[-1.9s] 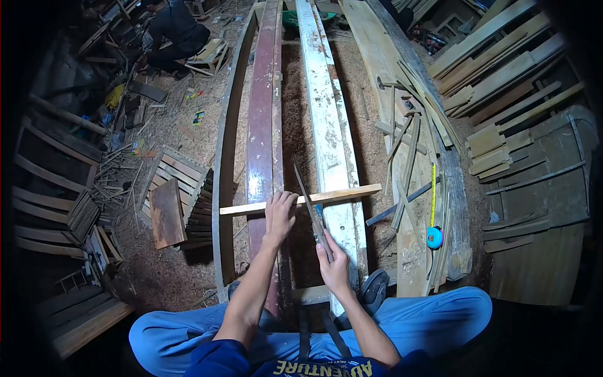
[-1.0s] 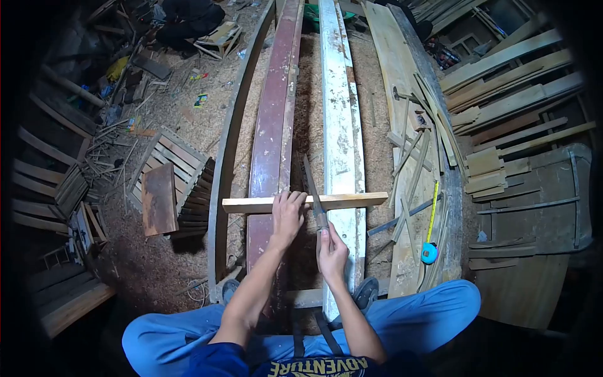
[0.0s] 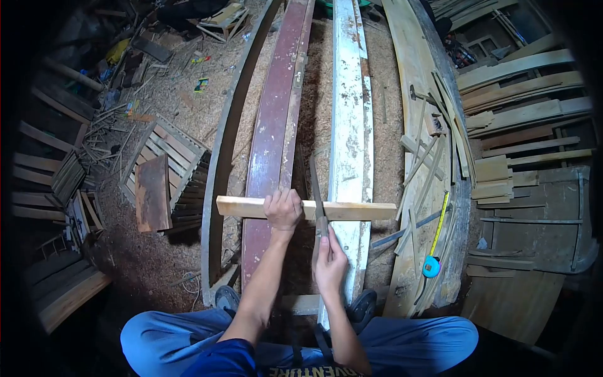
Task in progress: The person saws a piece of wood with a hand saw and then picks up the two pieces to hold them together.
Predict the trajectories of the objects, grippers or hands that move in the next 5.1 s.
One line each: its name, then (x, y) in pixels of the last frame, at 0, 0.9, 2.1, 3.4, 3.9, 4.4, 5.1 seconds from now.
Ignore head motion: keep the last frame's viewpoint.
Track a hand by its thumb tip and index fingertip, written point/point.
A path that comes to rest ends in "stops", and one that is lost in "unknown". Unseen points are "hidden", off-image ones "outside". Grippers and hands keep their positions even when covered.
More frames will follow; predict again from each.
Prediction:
hand saw: (319, 211) (320, 220) (315, 208) (321, 219) (320, 222) (314, 232) (315, 230)
left hand: (294, 188)/(292, 198) (294, 194)/(296, 198) (288, 186)/(290, 194) (297, 194)/(290, 185) (307, 207)/(299, 193) (290, 220)/(297, 204) (289, 217)/(297, 205)
right hand: (326, 237)/(337, 223) (322, 249)/(326, 237) (316, 236)/(323, 222) (325, 251)/(330, 239) (324, 254)/(329, 240) (320, 263)/(326, 251) (321, 255)/(329, 242)

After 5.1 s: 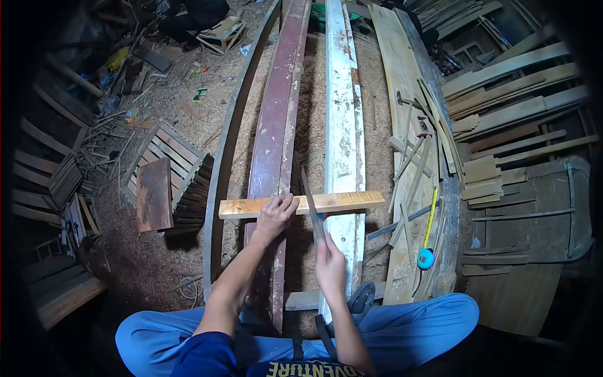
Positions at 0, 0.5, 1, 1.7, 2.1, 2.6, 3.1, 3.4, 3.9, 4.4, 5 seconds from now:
light wooden slat: (302, 205) (302, 201) (302, 198) (302, 215) (304, 195) (306, 201) (312, 188) (320, 195) (318, 197) (306, 199) (303, 208)
hand saw: (315, 217) (320, 230) (314, 202) (316, 229) (318, 203) (358, 214) (371, 197) (388, 215) (376, 215) (365, 205) (313, 215)
left hand: (289, 211)/(297, 199) (287, 204)/(294, 190) (289, 203)/(294, 192) (290, 214)/(298, 203) (291, 199)/(298, 186) (298, 211)/(302, 188) (324, 194)/(303, 181) (335, 198)/(306, 191) (326, 207)/(320, 172) (299, 201)/(306, 182) (302, 215)/(297, 194)
right hand: (322, 238)/(328, 229) (329, 253)/(332, 239) (319, 221)/(322, 214) (322, 247)/(324, 237) (327, 229)/(331, 218) (365, 237)/(370, 223) (371, 227)/(376, 213) (386, 232)/(391, 220) (376, 230)/(379, 219) (366, 227)/(370, 214) (320, 236)/(324, 224)

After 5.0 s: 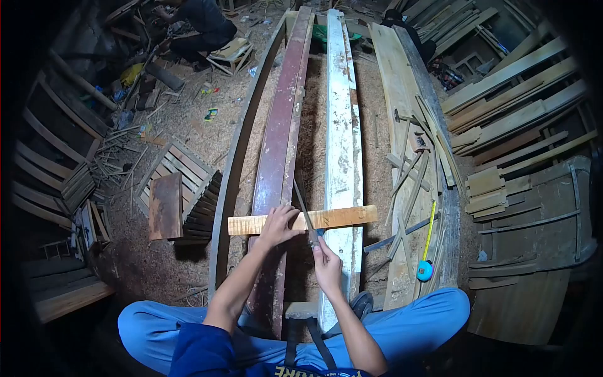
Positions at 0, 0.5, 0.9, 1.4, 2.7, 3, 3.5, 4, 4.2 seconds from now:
hand saw: (310, 226) (307, 222) (304, 213) (308, 242) (312, 223) (312, 221) (318, 245) (314, 226) (313, 226)
left hand: (301, 227)/(297, 208) (289, 206)/(286, 185) unknown
right hand: (316, 245)/(320, 235) (312, 245)/(313, 235) (307, 234)/(312, 227) (312, 261)/(316, 248) (314, 238)/(318, 231) (317, 240)/(323, 230) (323, 271)/(329, 259) (319, 239)/(323, 233) (313, 253)/(320, 242)

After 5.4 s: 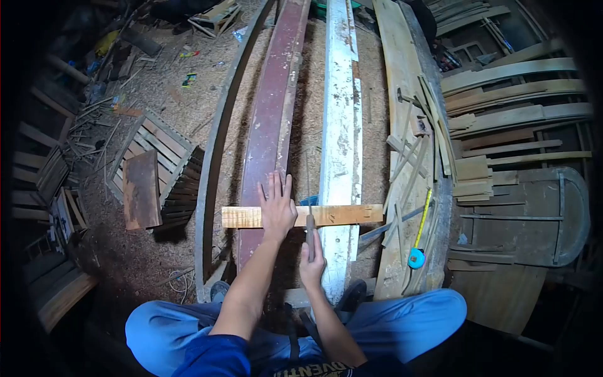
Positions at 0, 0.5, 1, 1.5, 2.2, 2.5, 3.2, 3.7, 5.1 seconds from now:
hand saw: (310, 212) (328, 243) (311, 207) (317, 221) (320, 232) (325, 244) (313, 226) (315, 245) (313, 223)
right hand: (305, 240)/(316, 226) (336, 263)/(339, 251) (307, 240)/(316, 228) (323, 227)/(326, 217) (325, 252)/(329, 239) (332, 259)/(336, 248) (313, 247)/(330, 235) (313, 275)/(322, 260) (314, 252)/(320, 241)

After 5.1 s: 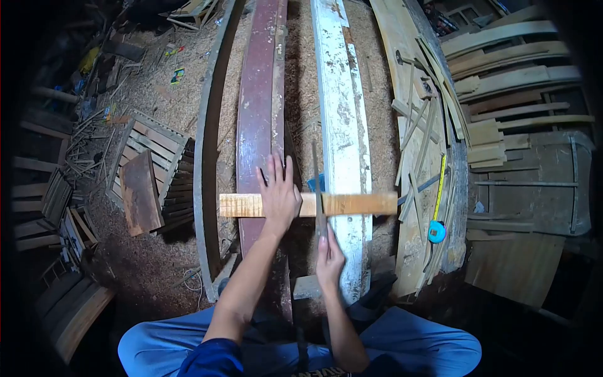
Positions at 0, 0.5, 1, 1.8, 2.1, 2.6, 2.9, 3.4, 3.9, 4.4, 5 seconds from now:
light wooden slat: (307, 205) (295, 191) (291, 183) (295, 184) (296, 184) (295, 173) (298, 179) (297, 176) (297, 175) (293, 159) (299, 183)
hand saw: (319, 203) (303, 188) (305, 206) (306, 190) (310, 209) (312, 208) (315, 213) (306, 178) (315, 203) (316, 182) (319, 219)
left hand: (291, 182)/(286, 154) (277, 177)/(270, 153) (274, 167)/(265, 141) (279, 165)/(272, 139) (280, 165)/(271, 142) (280, 158)/(267, 138) (281, 162)/(270, 140) (279, 159)/(268, 136) (280, 161)/(269, 138) (276, 150)/(260, 129) (280, 164)/(269, 138)
right hand: (323, 236)/(329, 222) (308, 221)/(315, 208) (313, 242)/(317, 227) (315, 233)/(320, 219) (314, 241)/(319, 227) (319, 244)/(325, 230) (326, 247)/(328, 233) (310, 208)/(317, 194) (327, 235)/(333, 219) (329, 212)/(332, 197) (332, 244)/(337, 223)

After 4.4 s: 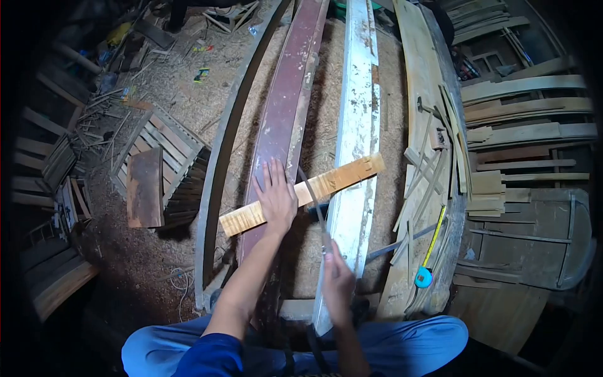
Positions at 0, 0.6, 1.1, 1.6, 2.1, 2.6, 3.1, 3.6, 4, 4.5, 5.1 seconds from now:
light wooden slat: (302, 193) (305, 217) (302, 217) (301, 217) (301, 218) (301, 218) (301, 213) (302, 207) (302, 207) (300, 210) (302, 223)
hand saw: (321, 222) (319, 259) (319, 248) (320, 237) (319, 235) (311, 222) (313, 234) (316, 243) (345, 246) (333, 243) (330, 261)
left hand: (288, 181)/(276, 158) (289, 196)/(284, 170) stops
right hand: (329, 253)/(334, 238) (327, 283)/(334, 264) (329, 267)/(332, 255) (331, 244)/(330, 239) (325, 231)/(325, 223) (315, 243)/(320, 232) (316, 264)/(323, 249) (322, 270)/(329, 254) (346, 283)/(354, 261) (332, 272)/(341, 251) (327, 285)/(345, 261)

